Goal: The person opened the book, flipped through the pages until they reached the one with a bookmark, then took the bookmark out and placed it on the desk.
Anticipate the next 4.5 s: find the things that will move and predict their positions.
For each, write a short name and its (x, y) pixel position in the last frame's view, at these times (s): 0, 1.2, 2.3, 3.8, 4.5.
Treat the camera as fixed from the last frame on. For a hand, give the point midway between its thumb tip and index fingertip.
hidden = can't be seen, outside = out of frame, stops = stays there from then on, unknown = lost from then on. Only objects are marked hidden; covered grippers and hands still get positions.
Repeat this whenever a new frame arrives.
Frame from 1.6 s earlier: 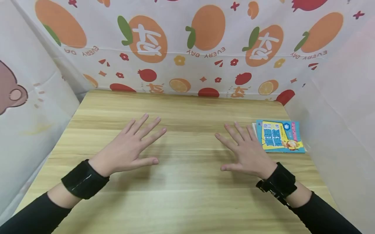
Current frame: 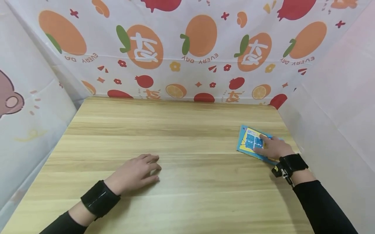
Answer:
blue paperback book: (259, 144) (220, 162) (192, 168) (192, 169) (176, 166)
left hand: (149, 175) (151, 174) (184, 188) (168, 168) (153, 172)
right hand: (248, 143) (216, 161) (193, 170) (183, 161) (176, 174)

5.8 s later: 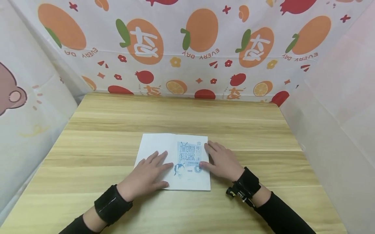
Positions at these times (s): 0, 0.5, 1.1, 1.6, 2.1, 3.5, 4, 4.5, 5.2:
blue paperback book: (173, 162) (173, 162) (176, 161) (178, 160) (178, 160) (179, 160) (178, 161) (178, 160) (187, 160)
right hand: (192, 155) (194, 152) (195, 152) (195, 153) (180, 156) (191, 156) (192, 156) (192, 157) (203, 154)

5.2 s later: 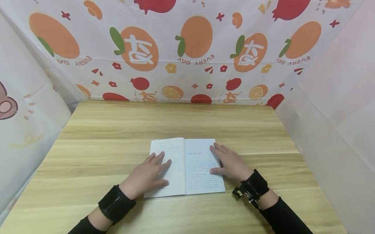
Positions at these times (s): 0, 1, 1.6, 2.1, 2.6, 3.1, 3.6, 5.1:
right hand: (201, 159) (196, 157) (186, 157) (176, 164) (175, 170) (186, 164) (197, 158) (198, 157)

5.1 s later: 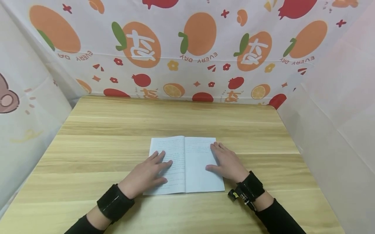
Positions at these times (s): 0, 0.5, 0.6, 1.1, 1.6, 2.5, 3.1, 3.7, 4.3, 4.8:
right hand: (199, 156) (198, 154) (198, 153) (201, 152) (197, 147) (178, 169) (187, 165) (197, 157) stops

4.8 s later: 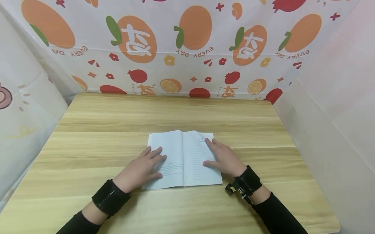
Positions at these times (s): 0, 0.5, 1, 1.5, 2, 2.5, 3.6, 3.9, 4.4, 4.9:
left hand: (153, 167) (156, 165) (155, 162) (153, 158) (155, 160) (153, 162) (155, 165) stops
right hand: (194, 151) (187, 147) (173, 162) (173, 167) (180, 165) (188, 158) (197, 150) stops

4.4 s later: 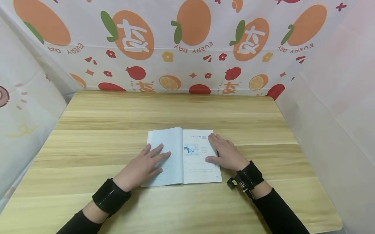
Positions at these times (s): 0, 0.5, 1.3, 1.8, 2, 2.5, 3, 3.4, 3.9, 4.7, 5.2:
right hand: (198, 148) (196, 147) (197, 139) (188, 144) (182, 149) (173, 165) (174, 166) (180, 161) (192, 151) (197, 146) (197, 146)

